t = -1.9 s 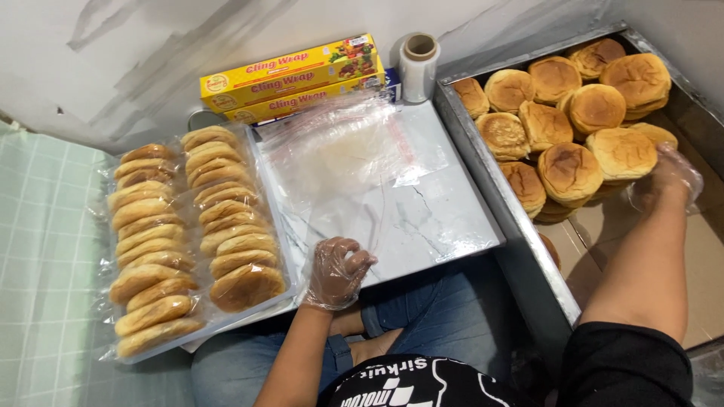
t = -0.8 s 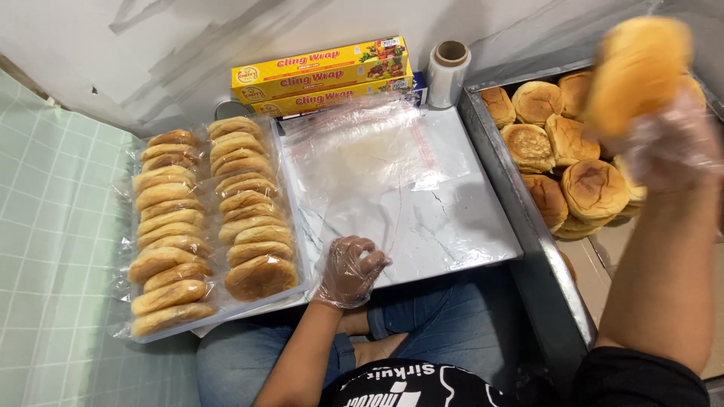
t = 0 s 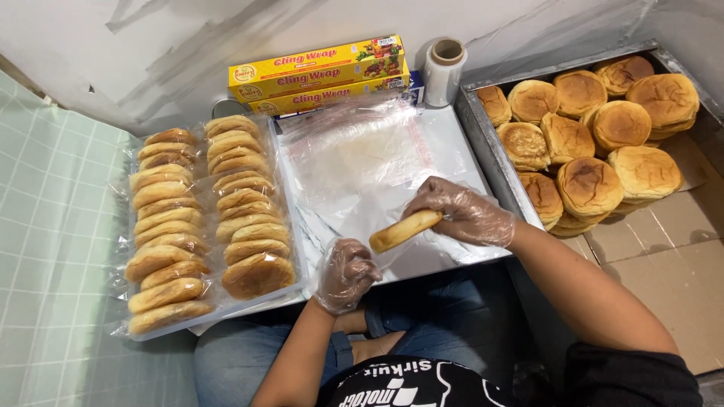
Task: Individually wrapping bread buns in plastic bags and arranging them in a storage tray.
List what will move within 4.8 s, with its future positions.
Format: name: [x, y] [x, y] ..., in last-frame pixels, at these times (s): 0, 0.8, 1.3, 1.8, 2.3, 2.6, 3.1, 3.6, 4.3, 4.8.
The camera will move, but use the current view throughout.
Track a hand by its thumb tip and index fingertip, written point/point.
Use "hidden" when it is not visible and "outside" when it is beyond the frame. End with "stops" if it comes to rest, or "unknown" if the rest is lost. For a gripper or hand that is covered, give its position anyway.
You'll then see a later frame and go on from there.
round golden bread bun: [405, 231] [416, 269] [404, 262] [409, 255] [391, 228] [403, 238] [409, 243] [399, 243] [387, 247] [389, 248]
clear plastic bag: [376, 228] [407, 290] [402, 285] [408, 278] [385, 242] [398, 254] [406, 249] [399, 247] [387, 253] [387, 254]
left hand: [378, 279]/[375, 273] [372, 242]/[369, 245] [344, 230]/[353, 228] [323, 227]/[359, 209] [342, 251]/[361, 210] [378, 267]/[374, 213] [393, 282]/[378, 220] [369, 253]/[373, 225] [382, 261]/[374, 233] [379, 260]/[372, 236]
right hand: [428, 222]/[404, 214] [445, 260]/[413, 246] [420, 264]/[407, 227] [420, 238]/[407, 220] [422, 198]/[406, 197] [432, 201]/[409, 207] [422, 227]/[410, 209] [429, 236]/[412, 211] [412, 232]/[402, 210] [420, 204]/[402, 233]

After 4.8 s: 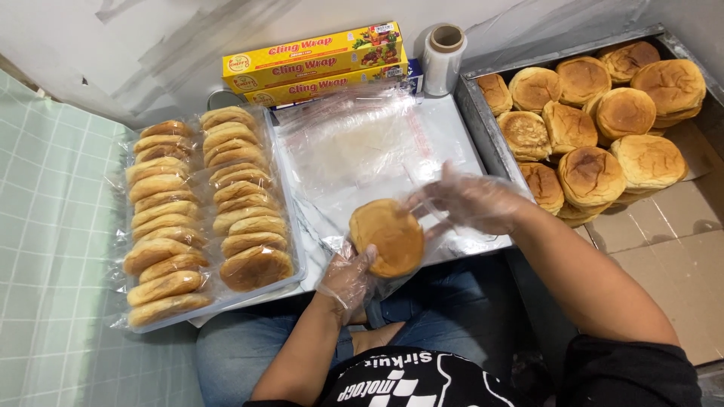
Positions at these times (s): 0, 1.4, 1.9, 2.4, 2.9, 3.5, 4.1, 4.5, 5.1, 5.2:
round golden bread bun: [387, 237] [380, 253] [338, 235] [372, 221] [401, 222] [394, 199] [392, 215] [397, 217] stops
clear plastic bag: [386, 243] [380, 254] [338, 237] [372, 226] [400, 226] [397, 213] [392, 217] [397, 218] stops
left hand: [377, 250]/[370, 226] [371, 252]/[375, 223] [318, 237]/[316, 203] [360, 226]/[340, 200] [355, 223]/[353, 204] [352, 218]/[355, 207] [380, 246]/[375, 248] [373, 242]/[367, 252] [377, 244]/[368, 238] [377, 248]/[372, 235]
right hand: [418, 191]/[400, 222] [416, 215]/[408, 211] [423, 204]/[386, 184] [415, 177]/[397, 182] [407, 172]/[394, 186] [423, 166]/[412, 173] [424, 219]/[424, 218] [424, 204]/[425, 213] stops

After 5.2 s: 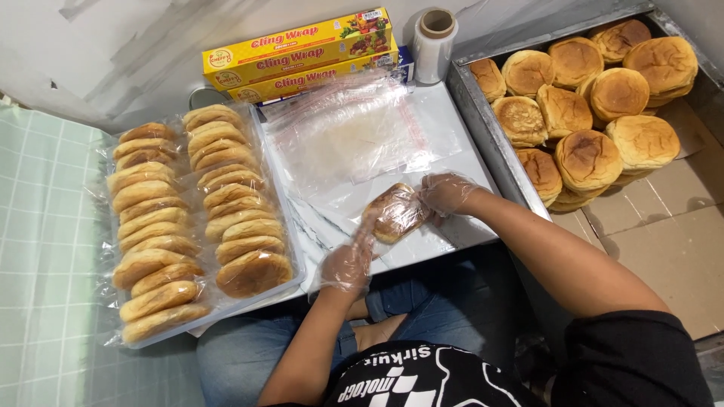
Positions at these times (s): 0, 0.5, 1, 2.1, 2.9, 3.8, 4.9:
round golden bread bun: [396, 211] [396, 211] [385, 218] [390, 233] [398, 240] [322, 263] [258, 279]
clear plastic bag: [396, 213] [396, 212] [385, 218] [390, 233] [399, 241] [320, 264] [258, 279]
left hand: [376, 247]/[370, 233] [376, 253]/[381, 230] [367, 254]/[380, 228] [360, 236]/[349, 236] [371, 246]/[362, 223] [253, 326]/[206, 283] [242, 303]/[235, 286]
right hand: [419, 198]/[423, 208] [426, 178]/[428, 174] [402, 245]/[374, 210] [433, 182]/[386, 185] [410, 225]/[391, 192] [339, 274]/[323, 243] [270, 286]/[245, 263]

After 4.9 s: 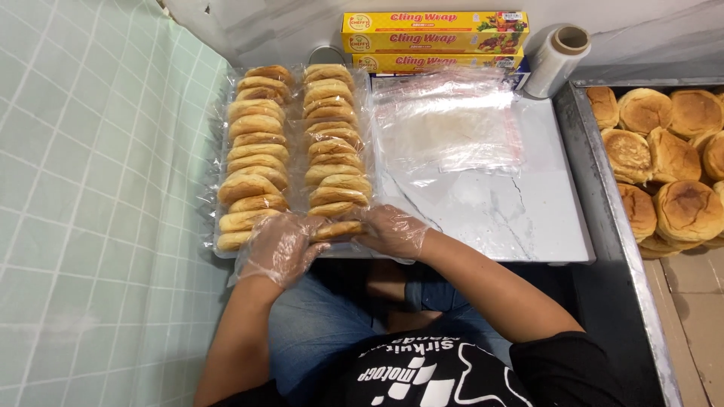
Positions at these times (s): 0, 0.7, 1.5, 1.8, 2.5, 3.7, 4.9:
plastic tray of wrapped buns: [295, 159] [295, 159] [295, 159] [299, 161] [312, 160] [320, 158] [320, 158]
left hand: [328, 244]/[325, 228] [317, 235]/[299, 229] [270, 236]/[208, 239] [237, 231]/[196, 237] [243, 235]/[211, 233] [311, 273]/[278, 277] [451, 210]/[449, 189]
right hand: [353, 238]/[336, 210] [357, 232]/[355, 215] [371, 231]/[383, 200] [370, 240]/[377, 222] [379, 248]/[388, 237] [465, 190]/[466, 186] [468, 180]/[460, 163]

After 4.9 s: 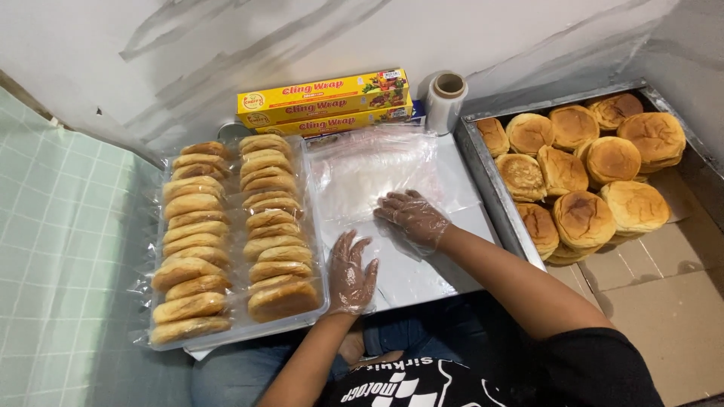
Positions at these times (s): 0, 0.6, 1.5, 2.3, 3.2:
clear plastic bag: [376, 179] [384, 182] [385, 182] [384, 183] [361, 259]
left hand: [375, 261]/[368, 241] [388, 260]/[379, 236] [390, 265]/[379, 239] [390, 264]/[379, 238] [354, 261]/[340, 234]
right hand: [386, 227]/[377, 211] [396, 211]/[386, 197] [400, 202]/[395, 202] [405, 189]/[398, 185] [382, 305]/[370, 290]

